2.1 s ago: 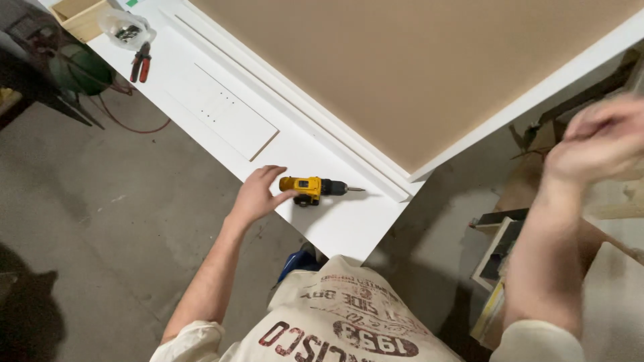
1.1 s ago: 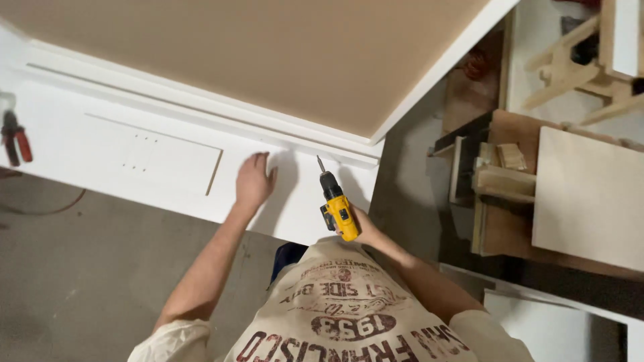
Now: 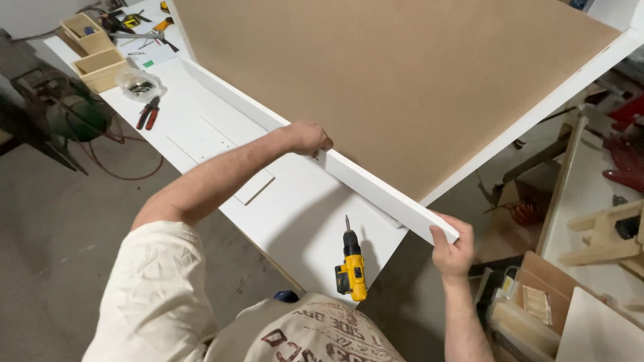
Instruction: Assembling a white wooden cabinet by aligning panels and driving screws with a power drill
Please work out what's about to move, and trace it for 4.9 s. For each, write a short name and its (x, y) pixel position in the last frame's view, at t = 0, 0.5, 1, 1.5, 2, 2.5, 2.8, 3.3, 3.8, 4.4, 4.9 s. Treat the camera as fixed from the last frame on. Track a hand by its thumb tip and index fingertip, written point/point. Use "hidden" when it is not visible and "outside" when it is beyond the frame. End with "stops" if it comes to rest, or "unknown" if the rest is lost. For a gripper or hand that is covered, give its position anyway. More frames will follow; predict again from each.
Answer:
long white board: (297, 139) (339, 106) outside outside outside outside outside outside outside outside outside
left hand: (319, 152)/(320, 150) (327, 109)/(354, 78) (309, 2)/outside outside outside outside outside outside outside outside outside
right hand: (434, 224)/(444, 219) (596, 283)/(613, 271) (562, 133)/(587, 125) (487, 96)/(568, 46) (538, 77)/(581, 25) (532, 68)/(582, 18) (543, 65)/(584, 21) (512, 85)/(586, 25) (512, 90)/(586, 28) (560, 61)/(584, 29) (544, 173)/(555, 157)

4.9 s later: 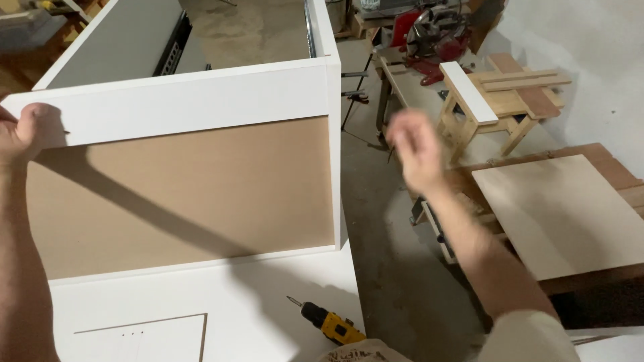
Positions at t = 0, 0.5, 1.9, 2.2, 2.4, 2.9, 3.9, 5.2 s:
yellow and black cordless drill: (333, 326) (329, 324) (483, 75) (479, 63) (480, 62) (476, 54) (478, 54) (474, 50)
long white board: (54, 119) hidden (44, 128) (48, 127) (52, 126) (58, 119) (65, 114) (66, 119)
black screw: (354, 74) (354, 74) (351, 67) (353, 64) (355, 64) stops
right hand: (392, 149)/(388, 133) (337, 315)/(323, 314) (450, 95)/(457, 112) (450, 89)/(445, 88) (451, 88)/(445, 87) (447, 82)/(445, 76) stops

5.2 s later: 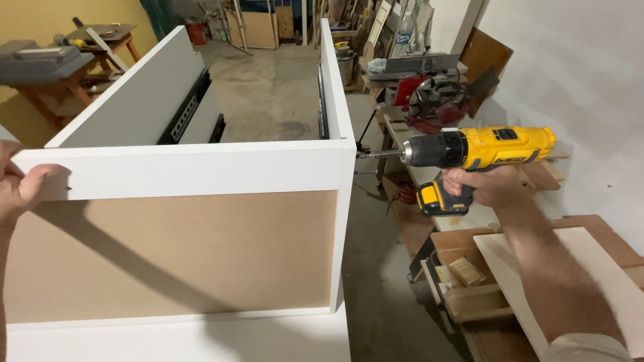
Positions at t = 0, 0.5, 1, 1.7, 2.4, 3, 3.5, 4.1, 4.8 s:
yellow and black cordless drill: (479, 153) (473, 157) (481, 159) (469, 188) (464, 183) (462, 180) (459, 181) (447, 187) (442, 189)
long white board: (56, 174) (63, 173) (61, 174) (23, 180) (22, 182) (25, 183) (23, 188) (11, 195) outside
black screw: (365, 173) (365, 173) (365, 173) (387, 176) (377, 176) (370, 176) (370, 180) stops
left hand: (53, 168)/(32, 153) (57, 167)/(35, 151) (62, 170)/(32, 155) (26, 170)/(20, 153) (18, 175)/outside (21, 173)/(2, 169) (15, 176)/outside (9, 171)/(26, 176) outside
right hand: (450, 175)/(448, 171) (443, 178)/(443, 176) (445, 179)/(454, 152) (447, 203)/(447, 209) (442, 200)/(441, 200) (439, 198)/(440, 204) (435, 201)/(438, 203) (427, 204)/(425, 197) (432, 195)/(436, 188)

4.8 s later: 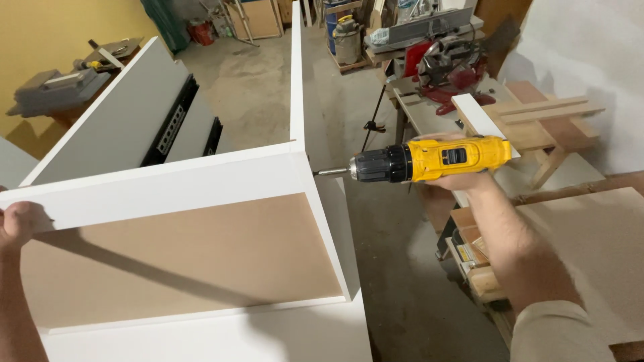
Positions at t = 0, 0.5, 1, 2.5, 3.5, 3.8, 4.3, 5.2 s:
yellow and black cordless drill: (431, 161) (469, 253) (381, 349) outside outside outside outside outside
long white board: (38, 208) (46, 199) outside stops
left hand: (23, 194)/(23, 192) (29, 202)/(3, 199) (114, 329)/(86, 326) outside outside outside outside outside
right hand: (421, 169)/(425, 161) (435, 262)/(440, 265) outside outside outside outside outside outside

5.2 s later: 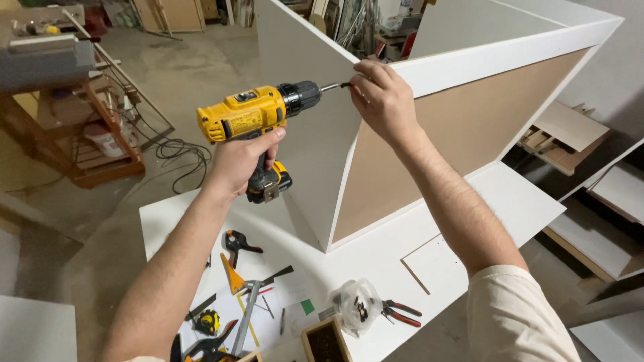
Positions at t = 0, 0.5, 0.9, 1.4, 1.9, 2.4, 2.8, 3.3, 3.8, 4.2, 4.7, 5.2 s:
long white board: (528, 50) (528, 50) (528, 50) (528, 50) (526, 43) (533, 39) stops
left hand: (281, 132)/(277, 140) (282, 122)/(270, 151) (278, 123)/(265, 149) (277, 123)/(265, 149) (281, 124)/(271, 147) (280, 125)/(269, 151) (279, 125)/(270, 151) (280, 125)/(271, 146) (279, 126)/(272, 145) (279, 126)/(271, 146) (278, 130)/(274, 143) (287, 125)/(278, 146)
right hand: (352, 81)/(354, 80) (352, 83)/(351, 81) (350, 81)/(349, 81) (345, 80)/(347, 81) (365, 113)/(369, 61) (362, 107)/(364, 63) stops

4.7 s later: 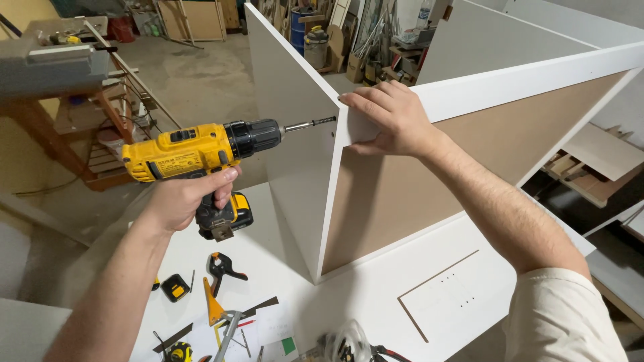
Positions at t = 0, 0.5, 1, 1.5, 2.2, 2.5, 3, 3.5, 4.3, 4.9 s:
yellow and black cordless drill: (195, 156) (205, 153) (206, 154) (205, 153) (205, 153) (204, 151) (206, 146) (208, 145) (225, 143) (225, 149)
long white board: (553, 74) (551, 73) (552, 74) (543, 73) (541, 74) (540, 73) (539, 73) (535, 75) (534, 77) (553, 78)
left hand: (238, 168)/(233, 183) (247, 164)/(236, 189) (249, 171)/(249, 191) (240, 166)/(255, 160) (243, 166)/(244, 174) (243, 164)/(240, 175) (243, 162)/(251, 161) (247, 161)/(236, 176) (259, 160)/(270, 156) (256, 164)/(270, 166)
right hand: (344, 139)/(343, 96) (345, 138)/(344, 94) (362, 129)/(382, 92) (353, 129)/(392, 102) (351, 129)/(394, 101) (351, 129)/(392, 101) (349, 128)/(390, 99) (349, 128)/(395, 103) (353, 128)/(383, 90) (349, 126)/(354, 86)

